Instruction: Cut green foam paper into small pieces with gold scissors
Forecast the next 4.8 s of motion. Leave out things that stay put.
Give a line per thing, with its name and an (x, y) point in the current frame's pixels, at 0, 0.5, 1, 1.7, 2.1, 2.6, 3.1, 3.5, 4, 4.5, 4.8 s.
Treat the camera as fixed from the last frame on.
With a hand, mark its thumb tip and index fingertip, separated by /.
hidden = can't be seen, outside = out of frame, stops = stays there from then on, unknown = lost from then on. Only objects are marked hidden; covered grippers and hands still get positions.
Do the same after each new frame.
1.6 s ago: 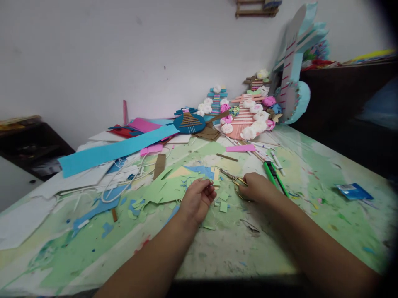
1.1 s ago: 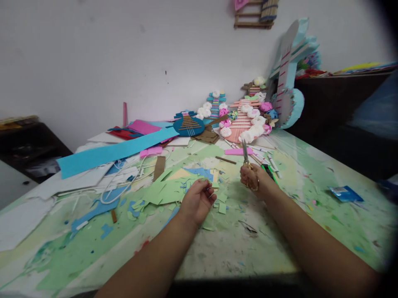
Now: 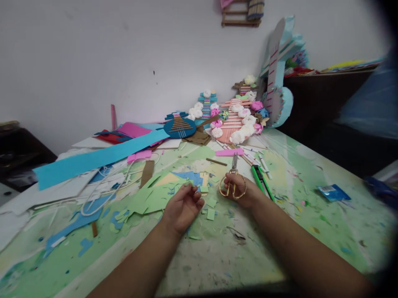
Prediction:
gold scissors: (234, 176) (224, 180) (214, 198) (209, 201) (209, 199) (208, 200) (209, 200) (208, 200) (227, 188) (228, 186) (229, 185)
small green foam piece: (197, 189) (195, 187) (197, 188) (197, 192) (198, 191) (195, 190) (198, 192) (199, 191) (199, 191) (205, 194) (208, 193)
left hand: (192, 185)/(191, 187) (193, 185)/(192, 187) (197, 188)/(196, 190) (199, 190)/(200, 192) (200, 191)/(201, 192) (196, 189)/(195, 191) (198, 191)/(197, 193) (199, 193)/(198, 194) (202, 193)/(202, 193) (206, 201)/(211, 194) (209, 198)/(210, 192)
right hand: (225, 174)/(227, 181) (217, 185)/(217, 181) (206, 204)/(212, 198) (202, 210)/(205, 201) (203, 208)/(206, 201) (204, 208)/(209, 203) (204, 210)/(209, 203) (204, 209)/(207, 202) (212, 191)/(219, 190) (212, 193)/(221, 185) (213, 192)/(222, 185)

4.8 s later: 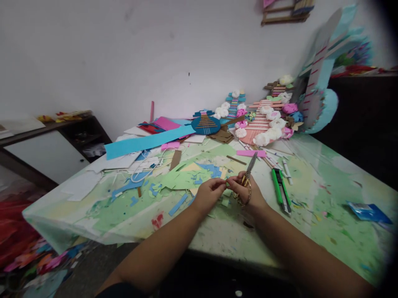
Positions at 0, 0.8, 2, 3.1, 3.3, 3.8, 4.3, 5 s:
gold scissors: (246, 177) (228, 191) (228, 194) (240, 181) (240, 182) (238, 184) (237, 185) (242, 183)
small green foam piece: (226, 182) (216, 180) (215, 179) (217, 176) (225, 184) (225, 188) (226, 186) (230, 188)
left hand: (226, 186)/(228, 182) (217, 178)/(217, 180) (215, 181)/(215, 182) (217, 178)/(216, 176) (224, 184)/(222, 181) (225, 190)/(227, 189) (225, 189)/(229, 186) (228, 193)/(228, 194)
right hand: (231, 181)/(240, 178) (220, 196)/(228, 194) (219, 200)/(227, 198) (227, 182)/(233, 185) (227, 183)/(234, 180) (226, 188)/(230, 185) (226, 187)/(230, 187) (230, 189)/(237, 186)

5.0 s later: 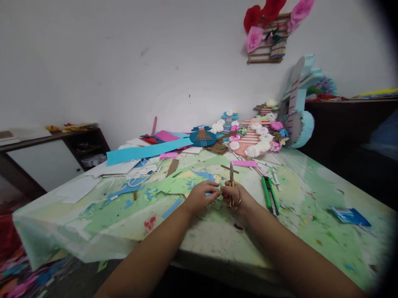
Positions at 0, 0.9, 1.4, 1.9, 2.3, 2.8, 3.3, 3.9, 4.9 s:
gold scissors: (232, 185) (218, 195) (218, 194) (219, 193) (218, 190) (218, 191) (218, 194) stops
small green foam piece: (221, 190) (210, 182) (208, 182) (210, 182) (211, 182) (210, 181) (208, 181) (210, 183) (207, 184)
left hand: (219, 194)/(219, 196) (210, 180)/(210, 180) (210, 181)/(205, 177) (212, 181)/(211, 183) (213, 179)/(213, 184) (211, 180)/(210, 185) (210, 182)/(211, 185) (210, 183)/(210, 186) (209, 186)/(206, 188)
right hand: (221, 190)/(227, 189) (209, 199)/(217, 196) (209, 201)/(217, 197) (210, 197)/(217, 195) (211, 196)/(218, 194) (211, 196)/(219, 197) (209, 201)/(218, 198) stops

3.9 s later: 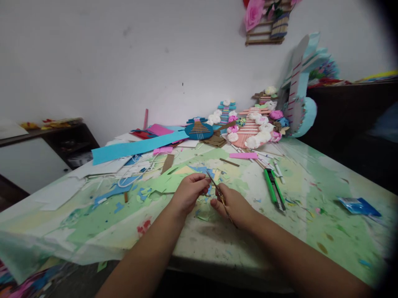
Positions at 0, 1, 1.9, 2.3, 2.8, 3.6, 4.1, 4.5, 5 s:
gold scissors: (219, 192) (218, 194) (237, 178) (233, 179) (221, 187) stops
small green foam piece: (210, 180) (207, 181) (217, 186) (215, 186) (209, 179) (209, 181) (210, 181) (207, 179) (205, 176)
left hand: (211, 179)/(211, 183) (209, 184)/(206, 186) (219, 186)/(217, 184) (214, 183)/(213, 183) (210, 178)/(205, 178) (211, 184)/(209, 184) (212, 182)/(207, 182) (207, 184)/(205, 184) (206, 179)/(207, 182)
right hand: (209, 199)/(216, 197) (210, 201)/(218, 195) (219, 185)/(230, 179) (216, 189)/(226, 182) (211, 197)/(219, 192) (209, 198)/(218, 195) (210, 196)/(218, 194) (211, 197)/(220, 194) (212, 197)/(221, 192)

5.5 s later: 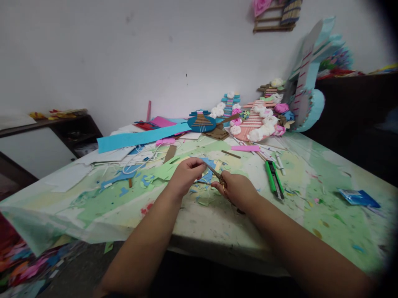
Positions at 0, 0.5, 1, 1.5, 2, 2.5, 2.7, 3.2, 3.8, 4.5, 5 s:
gold scissors: (220, 177) (228, 171) (244, 159) (248, 158) (249, 161) (249, 159) (249, 161) (241, 164) (238, 163) (228, 165) (221, 175)
small green foam piece: (205, 164) (172, 157) hidden hidden hidden hidden hidden hidden hidden hidden hidden
large green foam sheet: (166, 171) (166, 171) (166, 171) (166, 171) (166, 171) (182, 172) (177, 173) (179, 177) (208, 142) (199, 152) (187, 156)
left hand: (206, 167)/(206, 168) (173, 155)/(174, 154) (153, 177)/(152, 175) (139, 183)/(140, 181) (174, 181)/(169, 174) (173, 176)/(174, 168) (167, 181)/(167, 170) (168, 174)/(174, 164) (206, 150)/(198, 146) (205, 154)/(199, 154) (186, 147)/(185, 148)
right hand: (213, 183)/(222, 181) (217, 176)/(225, 175) (233, 162)/(240, 156) (238, 159)/(244, 159) (238, 159)/(245, 160) (238, 159)/(245, 161) (239, 159)/(245, 161) (228, 164)/(234, 165) (228, 164)/(230, 167) (221, 173)/(224, 170) (214, 180)/(220, 184)

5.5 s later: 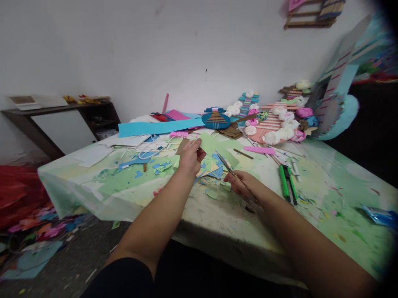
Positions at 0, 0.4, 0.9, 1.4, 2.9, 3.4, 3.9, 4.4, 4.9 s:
left hand: (201, 139)/(199, 141) (206, 139)/(202, 142) (207, 141)/(203, 142) (215, 148)/(212, 145) (220, 148)/(214, 153) stops
right hand: (227, 175)/(227, 184) (227, 176)/(224, 185) (225, 176)/(232, 186) (226, 174)/(231, 178) (227, 174)/(236, 172) stops

